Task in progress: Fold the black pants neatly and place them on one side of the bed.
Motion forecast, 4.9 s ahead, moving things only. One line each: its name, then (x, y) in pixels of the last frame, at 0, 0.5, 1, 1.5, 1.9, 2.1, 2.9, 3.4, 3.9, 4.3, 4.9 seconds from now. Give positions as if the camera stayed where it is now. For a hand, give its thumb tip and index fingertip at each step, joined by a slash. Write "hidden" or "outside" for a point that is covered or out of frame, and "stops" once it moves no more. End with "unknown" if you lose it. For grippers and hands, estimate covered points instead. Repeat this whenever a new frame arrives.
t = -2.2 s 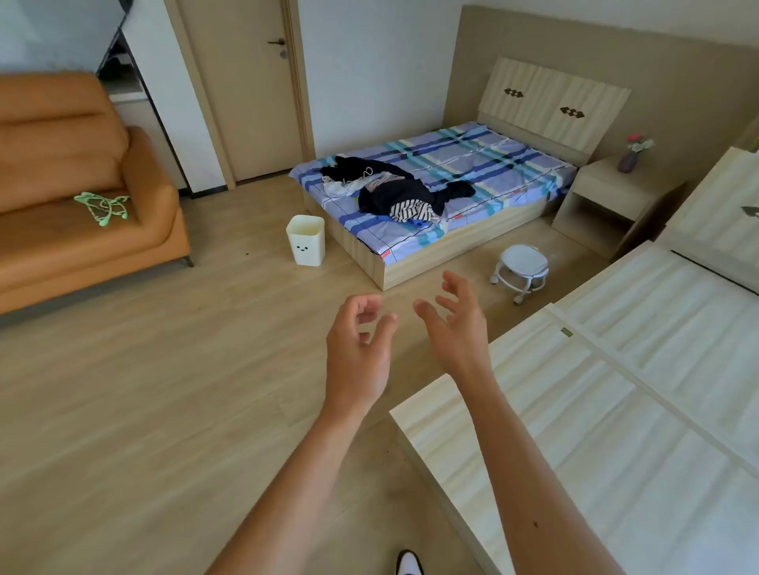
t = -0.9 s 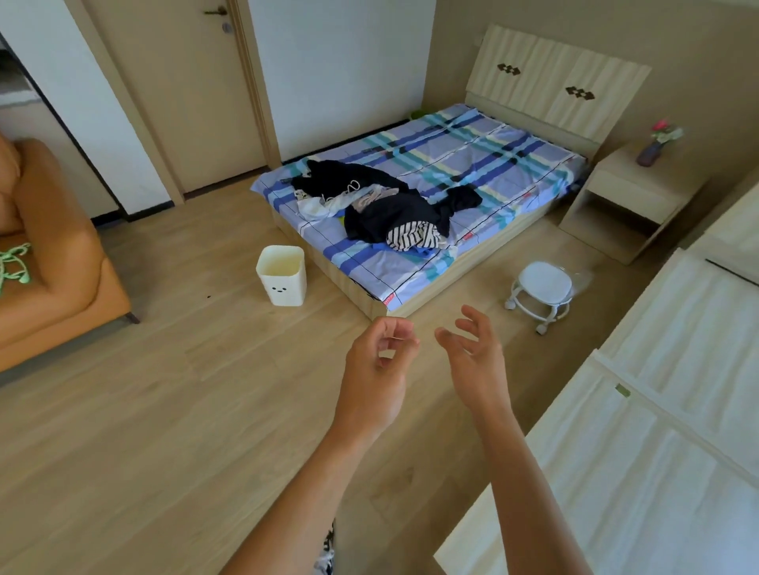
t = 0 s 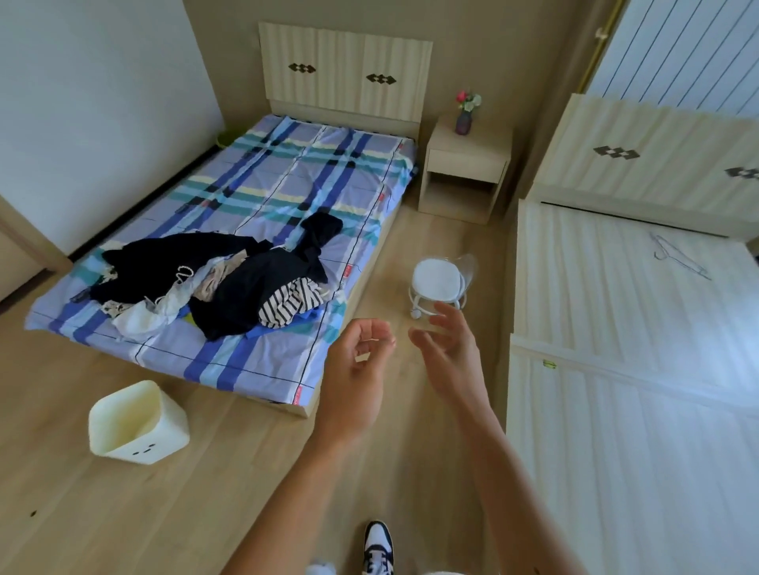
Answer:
left hand: (391, 336)/(396, 331) (377, 204)/(381, 206) (387, 146)/(391, 151) (402, 101)/(403, 105) (381, 78)/(383, 83) (373, 60)/(374, 71) (304, 70)/(304, 71) (313, 129)/(312, 128) (316, 205)/(315, 208) (318, 226)/(317, 225) (325, 220)/(322, 222)
right hand: (413, 326)/(433, 300) (394, 220)/(411, 207) (408, 167)/(422, 161) (417, 112)/(426, 110) (391, 99)/(398, 97) (381, 88)/(388, 86) (315, 93)/(311, 88) (316, 138)/(309, 138) (319, 207)/(311, 205) (321, 227)/(311, 222) (321, 221)/(313, 215)

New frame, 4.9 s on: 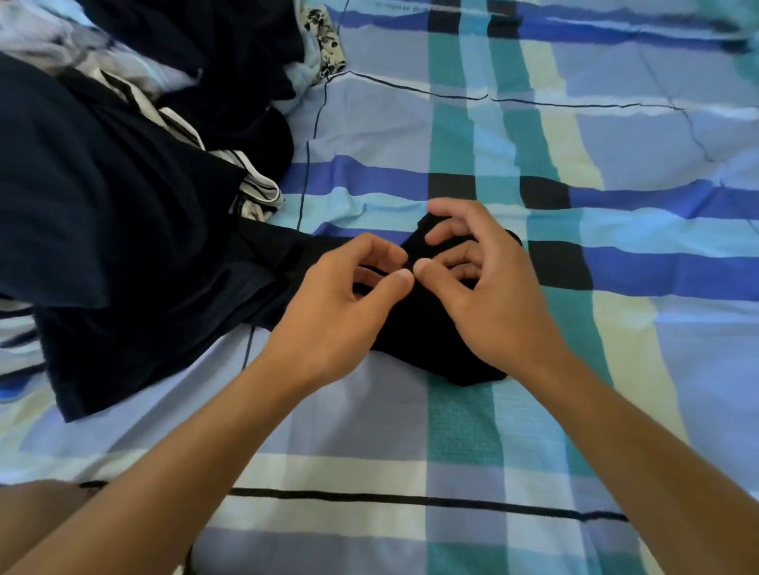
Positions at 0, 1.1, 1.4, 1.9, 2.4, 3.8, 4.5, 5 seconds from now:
black pants: (154, 243) (154, 243) (137, 207) (211, 236) (363, 325) (450, 314) (477, 302) (502, 314)
left hand: (407, 273)/(412, 266) (394, 280)/(381, 259) (270, 232)/(228, 184) (90, 218)/(111, 205) (465, 245)/(462, 242) (467, 344)/(470, 250) (439, 261)/(442, 246) (493, 284)/(470, 355)
right hand: (416, 262)/(427, 209) (416, 303)/(417, 242) (414, 308)/(411, 248) (397, 325)/(390, 260) (427, 302)/(405, 292) (573, 294)/(553, 245) (723, 267)/(747, 254) outside

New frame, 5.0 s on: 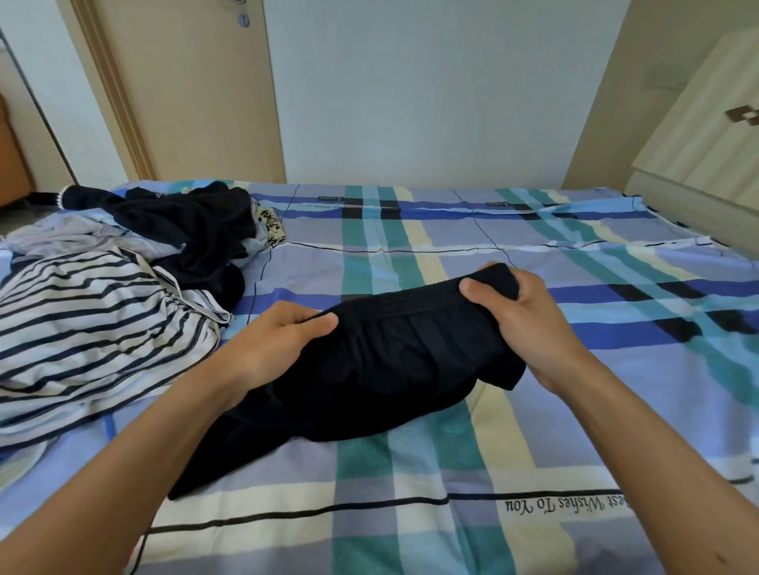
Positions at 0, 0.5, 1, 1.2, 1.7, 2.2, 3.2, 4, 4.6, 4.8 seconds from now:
black pants: (391, 373) (367, 383) (391, 260) (374, 180) outside outside (308, 378) (372, 392) (330, 373) (323, 383)
left hand: (338, 316)/(333, 358) (370, 318)/(379, 321) (412, 61)/(446, 66) outside outside outside (271, 370)/(286, 331) (321, 341)/(326, 345) (285, 283)/(287, 281) (291, 284)/(287, 276)
right hand: (460, 280)/(463, 295) (373, 349)/(364, 341) (392, 181)/(386, 156) (397, 194)/(393, 177) outside outside (345, 422)/(336, 352) (525, 375)/(531, 355) (452, 179)/(439, 170) (422, 222)/(419, 183)

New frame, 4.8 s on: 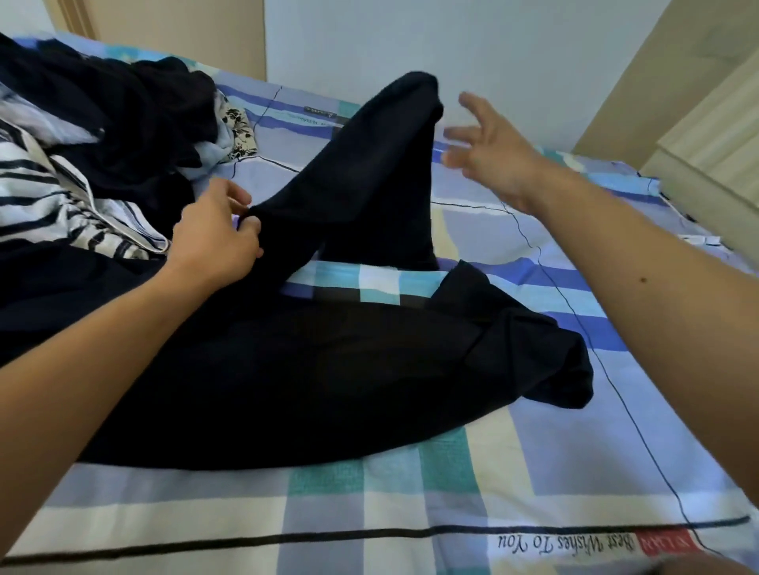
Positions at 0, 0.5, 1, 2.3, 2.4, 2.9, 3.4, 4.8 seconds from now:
black pants: (285, 362) (288, 347) (390, 356) (432, 375) (434, 379) (415, 371) (339, 345) (286, 368)
left hand: (256, 217)/(250, 204) (443, 462)/(439, 395) (466, 466)/(476, 453) (618, 430)/(600, 375) (621, 434)/(602, 375) (626, 452)/(593, 369) (475, 419)/(435, 334) (314, 291)/(286, 235)
right hand: (447, 162)/(451, 105) (536, 320)/(539, 314) outside (696, 361)/(705, 368) (727, 346)/(732, 350) (607, 381)/(607, 351) (688, 394)/(706, 376) (355, 197)/(359, 209)

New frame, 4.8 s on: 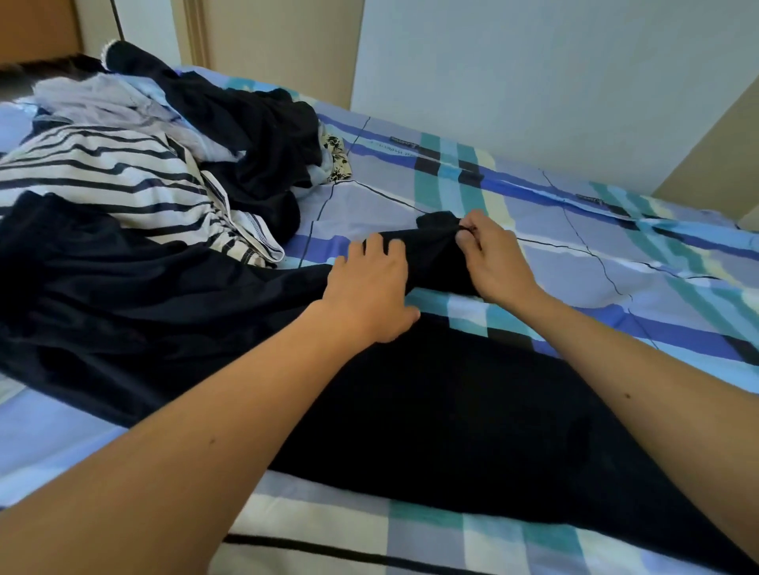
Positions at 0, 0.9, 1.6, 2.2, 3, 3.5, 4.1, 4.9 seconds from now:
black pants: (379, 385) (440, 403) (440, 392) (479, 422) (484, 432) (487, 424) (494, 426) (496, 433)
left hand: (420, 315)/(396, 258) (570, 440)/(502, 333) (543, 523)/(577, 504) (549, 459)/(503, 438) (546, 421)/(479, 411) (493, 358)/(501, 355) (513, 499)/(505, 475) (561, 390)/(539, 385)
right hand: (462, 229)/(463, 240) (536, 342)/(504, 343) (539, 337)/(551, 323) outside/(755, 341) (714, 427)/(701, 429) outside outside (673, 435)/(663, 414)

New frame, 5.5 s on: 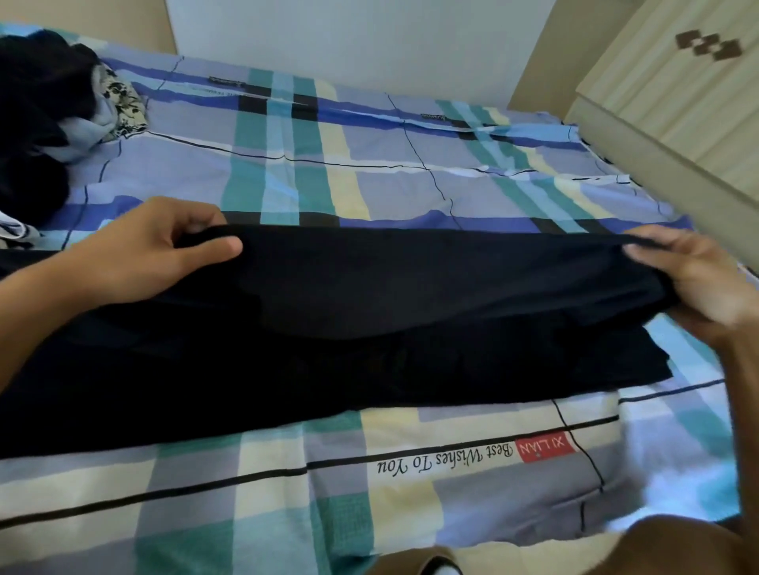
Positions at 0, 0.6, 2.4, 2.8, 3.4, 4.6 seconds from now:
black pants: (296, 332) (288, 341) (285, 345) (308, 339) (336, 333) (284, 346)
left hand: (249, 238)/(226, 254) (247, 282)/(243, 249) (237, 299)/(239, 269) (301, 379)/(294, 319) (299, 381)/(298, 309) (335, 305)/(338, 285)
right hand: (626, 254)/(603, 246) (575, 317)/(605, 304) unknown

